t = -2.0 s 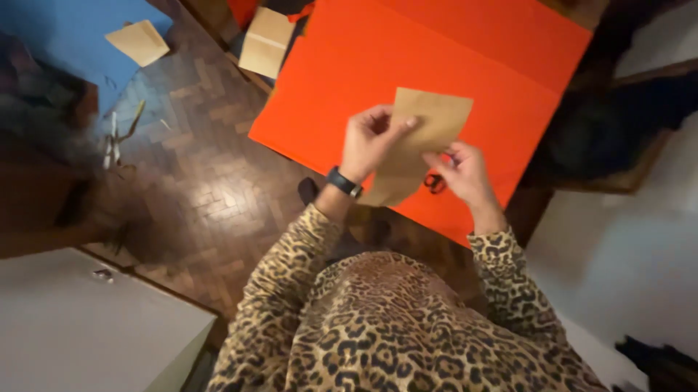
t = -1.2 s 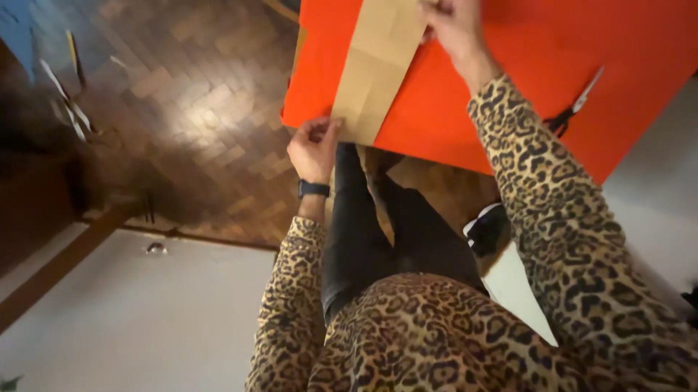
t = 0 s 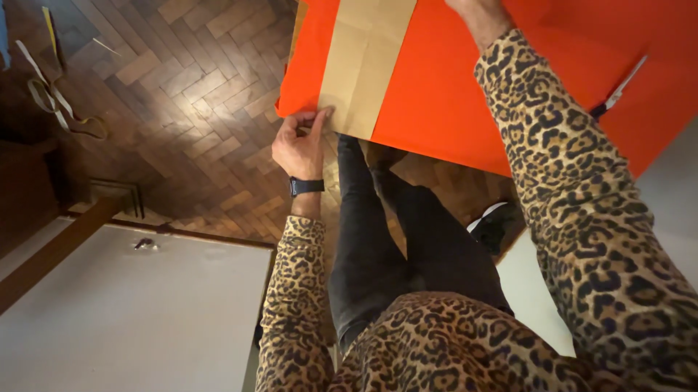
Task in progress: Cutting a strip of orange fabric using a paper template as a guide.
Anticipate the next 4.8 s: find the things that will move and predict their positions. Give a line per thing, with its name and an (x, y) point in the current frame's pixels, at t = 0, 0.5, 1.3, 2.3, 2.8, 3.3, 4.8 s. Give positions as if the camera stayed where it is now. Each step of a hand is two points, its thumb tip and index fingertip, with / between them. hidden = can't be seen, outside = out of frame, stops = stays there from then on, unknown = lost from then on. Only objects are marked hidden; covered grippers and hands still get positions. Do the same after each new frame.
long brown paper template: (369, 46) (366, 24) (368, 0) outside outside outside outside
left hand: (325, 110)/(311, 117) (321, 103)/(305, 112) (339, 75)/(326, 77) outside outside outside outside

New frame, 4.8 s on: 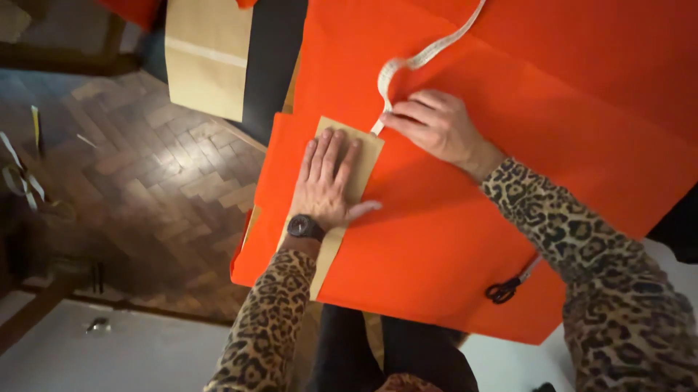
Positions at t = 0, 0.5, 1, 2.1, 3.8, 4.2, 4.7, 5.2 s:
long brown paper template: (333, 207) (333, 200) (331, 202) (323, 214) (323, 215) (315, 209) (318, 206) (314, 196)
white and yellow measuring tape: (420, 57) (383, 46) (379, 43) (392, 60) (379, 44) (357, 57) (347, 96) hidden
left hand: (382, 200)/(353, 137) (382, 199)/(354, 133) (380, 200)/(351, 134) (383, 198)/(352, 130) (380, 193)/(350, 132) (374, 184)/(340, 122) (371, 176)/(336, 118) (373, 179)/(345, 120)
right hand: (397, 118)/(384, 111) (393, 130)/(387, 105) (368, 92)/(370, 92) (365, 105)/(373, 107) (522, 78)/(534, 66) (442, 295)/(454, 283) (345, 217)/(343, 202) unknown

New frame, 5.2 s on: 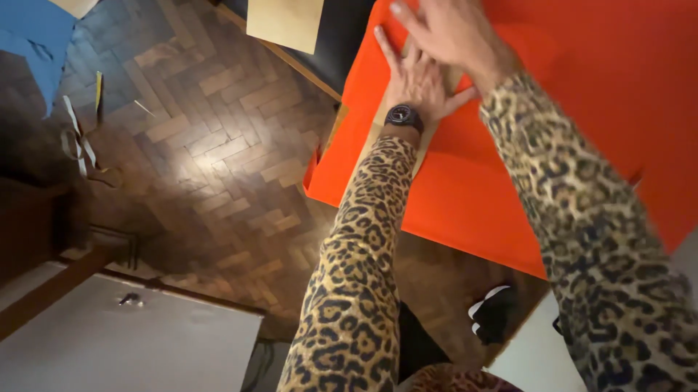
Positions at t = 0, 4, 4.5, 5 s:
long brown paper template: (409, 114) hidden hidden (416, 150)
black-handled scissors: (635, 180) (376, 258) stops

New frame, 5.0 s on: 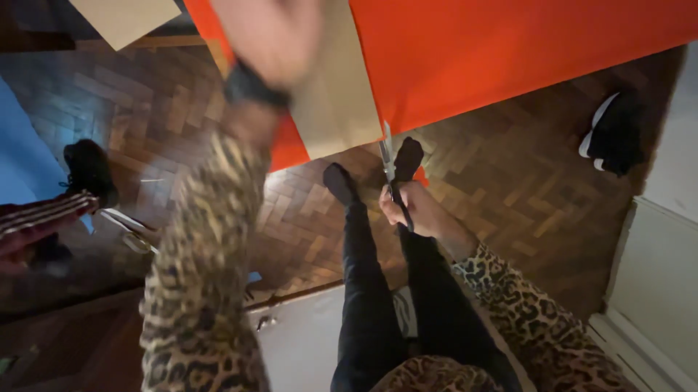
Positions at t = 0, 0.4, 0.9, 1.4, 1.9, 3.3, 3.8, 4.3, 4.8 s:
long brown paper template: (325, 33) (306, 35) (308, 41) (310, 42) (313, 43) (318, 46) (315, 40) stops
black-handled scissors: (393, 180) (389, 178) (391, 177) (391, 172) (397, 177) (398, 168) (397, 163) (396, 156) (394, 149)
left hand: (367, 50)/outside (366, 118)/(360, 63) (369, 121)/(355, 60) (365, 117)/(353, 59) (366, 119)/(354, 61) (366, 117)/(342, 59) stops
right hand: (381, 209)/(390, 216) (379, 206)/(389, 216) (378, 202)/(395, 217) (378, 199)/(397, 216) (384, 205)/(405, 220) (385, 195)/(407, 219) (383, 189)/(407, 215) (384, 182)/(409, 211) (382, 175)/(407, 206)

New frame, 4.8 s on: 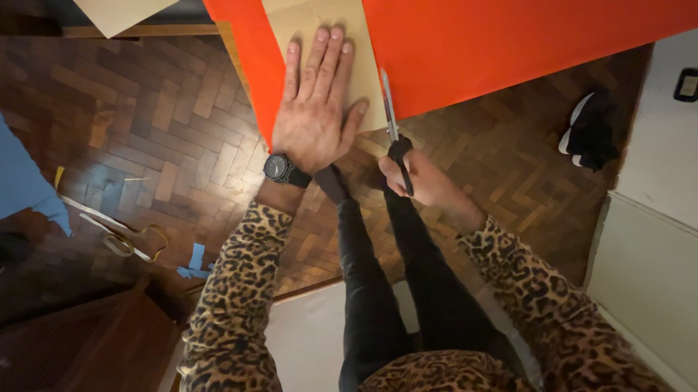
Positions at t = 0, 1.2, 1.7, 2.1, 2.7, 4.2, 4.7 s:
long brown paper template: (314, 13) (307, 18) (300, 27) (300, 27) (295, 25) (294, 8) (292, 3)
black-handled scissors: (394, 133) (389, 129) (382, 128) (378, 123) (374, 121) (371, 100) (366, 81)
left hand: (365, 101)/(343, 40) (354, 157)/(350, 120) (374, 138)/(357, 112) (372, 122)/(334, 101) (367, 123)/(331, 98) (371, 116)/(335, 96) (371, 118)/(334, 96)
right hand: (383, 159)/(405, 191) (383, 156)/(404, 186) (378, 153)/(403, 192) (369, 149)/(400, 189) (363, 148)/(391, 183) (359, 121)/(388, 163) (355, 103)/(386, 149)

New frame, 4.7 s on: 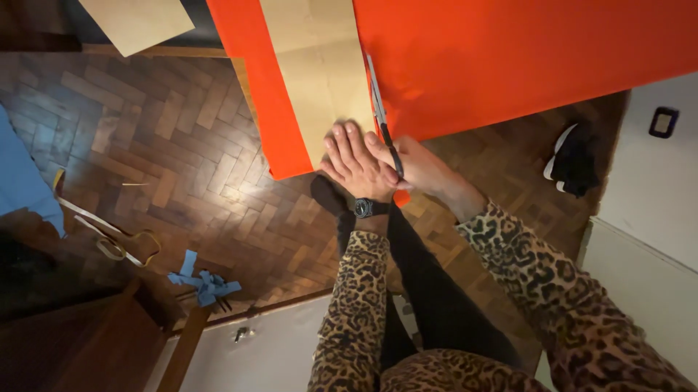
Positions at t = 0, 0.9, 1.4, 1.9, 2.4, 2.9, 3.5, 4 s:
long brown paper template: (316, 46) (308, 34) (309, 31) (309, 25) stops
black-handled scissors: (382, 118) (371, 88) (371, 70) (367, 51) (364, 35) (364, 20) (362, 9) outside
left hand: (382, 149)/(349, 127) (400, 153)/(344, 126) (389, 140)/(347, 125) stops
right hand: (371, 137)/(397, 179) (357, 108)/(387, 151) (358, 90)/(386, 140) (355, 71)/(385, 120) (350, 52)/(381, 105) (352, 35)/(380, 91) (354, 20)/(376, 83) (345, 8)/(379, 67)

